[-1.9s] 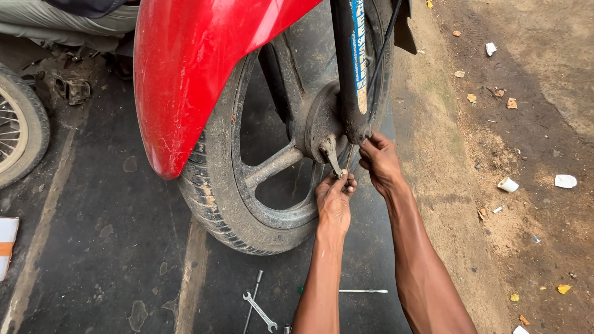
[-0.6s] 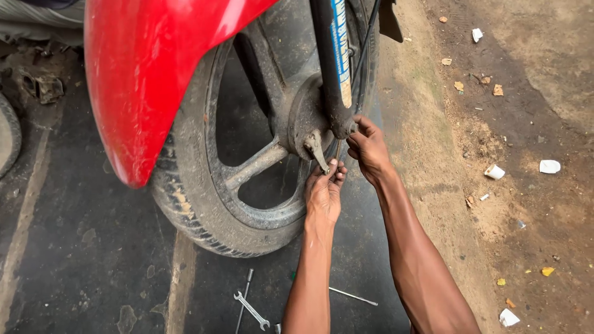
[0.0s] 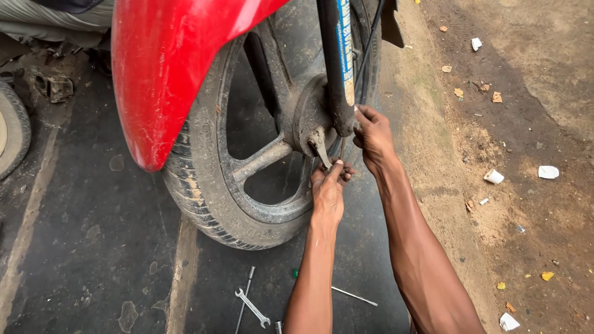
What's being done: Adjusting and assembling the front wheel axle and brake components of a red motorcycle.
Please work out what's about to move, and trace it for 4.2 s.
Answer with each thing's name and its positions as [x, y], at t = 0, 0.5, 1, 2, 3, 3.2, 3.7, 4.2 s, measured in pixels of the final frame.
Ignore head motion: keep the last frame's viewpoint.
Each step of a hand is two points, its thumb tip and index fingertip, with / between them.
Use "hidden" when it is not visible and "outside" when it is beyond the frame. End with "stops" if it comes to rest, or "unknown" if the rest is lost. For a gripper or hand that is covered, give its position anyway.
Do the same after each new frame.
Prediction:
right hand: [354, 110]/[349, 111] [349, 112]/[344, 114] [355, 110]/[349, 111] [351, 110]/[346, 113] [346, 137]/[343, 141] [347, 135]/[344, 138] [342, 142]/[340, 145] [344, 143]/[342, 144]

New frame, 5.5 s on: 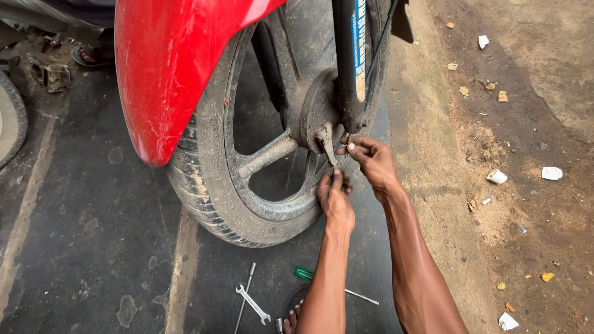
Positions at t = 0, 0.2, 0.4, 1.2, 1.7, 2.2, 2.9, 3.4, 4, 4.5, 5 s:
metal drum brake arm: [328, 146] [329, 147] [327, 147] [321, 157] [317, 154] [318, 152] [321, 149] [323, 148] [326, 149] [322, 148] [320, 149]
left hand: [336, 169]/[340, 172] [343, 160]/[347, 159] [344, 156]/[346, 159] [350, 165]/[351, 164] [348, 160]/[350, 161] [348, 157]/[351, 156] [341, 158]/[348, 159] [349, 154]/[347, 155] [345, 155]/[343, 154] [339, 159]/[346, 164] [340, 163]/[345, 162]
right hand: [349, 145]/[344, 142] [352, 144]/[349, 144] [367, 117]/[362, 111] [359, 90]/[358, 90] [348, 139]/[345, 139] [349, 141]/[344, 142] [351, 141]/[346, 137] [350, 138]/[346, 141] [347, 142]/[345, 147] stops

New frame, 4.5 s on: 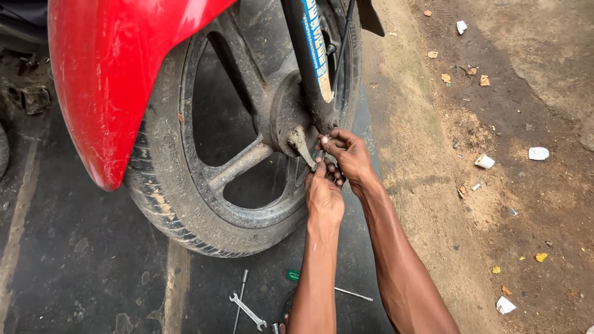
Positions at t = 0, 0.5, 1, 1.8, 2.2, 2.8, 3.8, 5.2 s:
metal drum brake arm: [302, 148] [300, 149] [304, 146] [305, 146] [305, 147] [305, 144] [303, 145] [312, 142]
left hand: [319, 157]/[327, 162] [321, 161]/[326, 160] [318, 165]/[321, 159] [317, 161]/[324, 155] [318, 158]/[324, 160] [319, 158]/[324, 160] [320, 161]/[327, 168] [321, 166]/[313, 165]
right hand: [322, 139]/[321, 142] [323, 140]/[322, 141] [317, 156]/[321, 157] [322, 150]/[317, 150] [320, 150]/[322, 149] [318, 149]/[323, 146] [318, 152]/[320, 159] [317, 144]/[322, 154]

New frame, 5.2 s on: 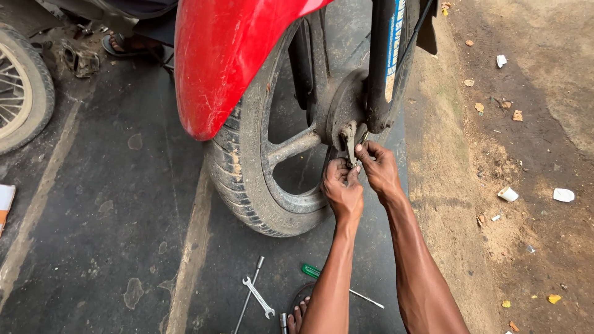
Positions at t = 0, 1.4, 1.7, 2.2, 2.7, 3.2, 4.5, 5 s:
small brake adjuster nut: [354, 170] [355, 169] [349, 167] [349, 164] [355, 165] [358, 161] hidden [361, 159]
left hand: [357, 167]/[350, 165] [359, 167]/[351, 162] [348, 170]/[344, 162] [347, 166]/[347, 159] [349, 174]/[333, 154] [362, 159]/[359, 160] [385, 131]/[392, 125] [372, 126]/[398, 104]
right hand: [355, 146]/[356, 157] [355, 151]/[358, 157] [355, 148]/[359, 157] [355, 146]/[358, 157] [356, 145]/[361, 155] [359, 147]/[361, 155] [348, 163]/[342, 162] [368, 156]/[354, 162]

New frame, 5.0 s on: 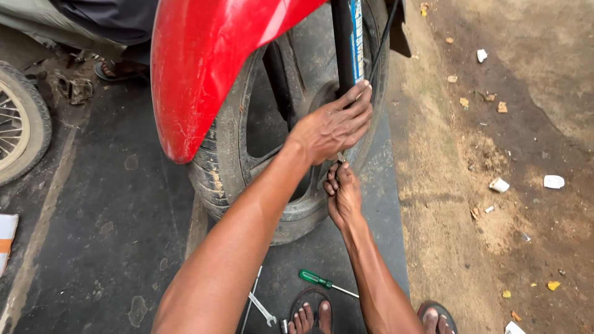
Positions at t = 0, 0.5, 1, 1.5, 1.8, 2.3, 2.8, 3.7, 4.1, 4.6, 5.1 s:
right hand: [346, 162]/[334, 169] [339, 164]/[331, 173] [340, 175]/[334, 179] [332, 176]/[340, 170] [334, 175]/[340, 166] [335, 169]/[335, 169] [335, 170]/[334, 169] [344, 173]/[350, 159] [336, 169]/[352, 148] [342, 171]/[356, 152] [339, 167]/[350, 141]

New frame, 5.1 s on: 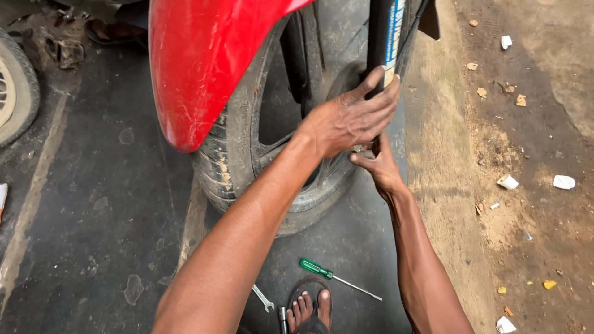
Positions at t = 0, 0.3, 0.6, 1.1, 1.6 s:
left hand: [357, 128]/[388, 108] [360, 127]/[389, 110] [363, 131]/[391, 113] [366, 136]/[392, 112] [369, 139]/[389, 116]
right hand: [354, 159]/[367, 132] [357, 162]/[368, 143] [358, 164]/[367, 145] [352, 160]/[347, 163] [362, 158]/[346, 158]

